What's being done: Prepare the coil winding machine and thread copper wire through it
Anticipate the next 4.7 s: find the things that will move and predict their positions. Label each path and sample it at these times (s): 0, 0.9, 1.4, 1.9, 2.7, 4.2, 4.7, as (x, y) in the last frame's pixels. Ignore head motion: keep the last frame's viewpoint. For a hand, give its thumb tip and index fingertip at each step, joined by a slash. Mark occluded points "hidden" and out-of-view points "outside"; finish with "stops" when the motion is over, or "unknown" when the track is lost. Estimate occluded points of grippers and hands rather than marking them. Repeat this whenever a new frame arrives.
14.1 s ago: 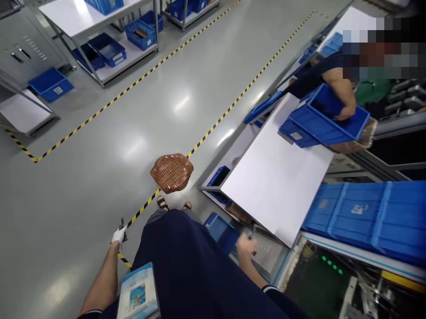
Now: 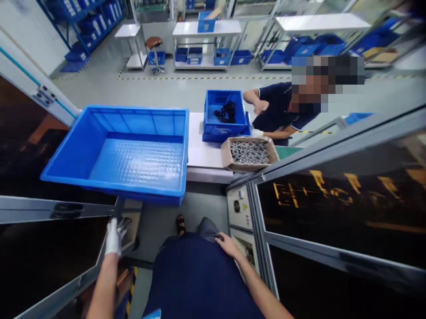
blue plastic bin: (126, 152) (133, 169) (131, 125) (167, 81) (172, 127) stops
blue plastic bin with torn label: hidden hidden hidden (141, 173) (142, 180) (152, 149) (159, 124)
left hand: (116, 219)/(117, 217) (123, 192)/(92, 201) unknown
right hand: (215, 240)/(213, 238) (204, 152)/(191, 160) (203, 130)/(196, 133) (197, 102)/(198, 105) (186, 138)/(187, 138) (183, 124)/(188, 124) unknown

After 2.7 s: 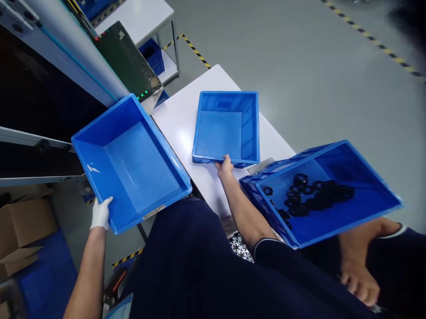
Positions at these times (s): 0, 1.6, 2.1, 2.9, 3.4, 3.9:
blue plastic bin: (226, 127) (222, 136) stops
blue plastic bin with torn label: (131, 162) (140, 162) (136, 173) (140, 174) (144, 171) (138, 170)
right hand: (224, 155)/(225, 155) (203, 170)/(210, 174) unknown

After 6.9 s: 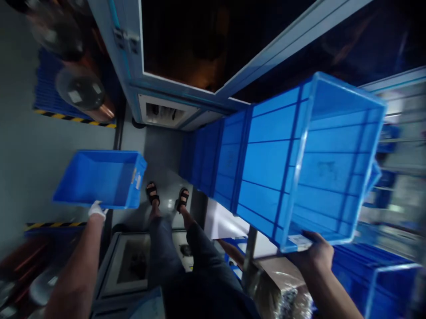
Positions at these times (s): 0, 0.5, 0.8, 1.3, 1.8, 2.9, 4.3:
blue plastic bin with white label: (313, 164) (296, 160) (284, 157) (265, 152) (405, 114) (373, 180) (385, 183)
blue plastic bin: (230, 159) (230, 159) (230, 159) hidden hidden (246, 151) (256, 157)
yellow paper slip: hidden hidden hidden hidden hidden (246, 137) (233, 153)

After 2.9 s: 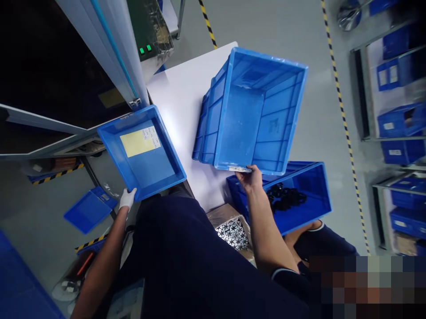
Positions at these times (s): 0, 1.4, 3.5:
blue plastic bin with white label: (256, 113) (264, 109) (264, 109)
blue plastic bin: (142, 152) (149, 153) (119, 185)
yellow paper slip: (140, 141) (149, 151) (236, 134)
left hand: (134, 188)/(130, 187) (137, 183)/(138, 185) (116, 226)/(115, 223)
right hand: (245, 165)/(246, 162) (148, 151)/(148, 144) (178, 197)/(168, 193)

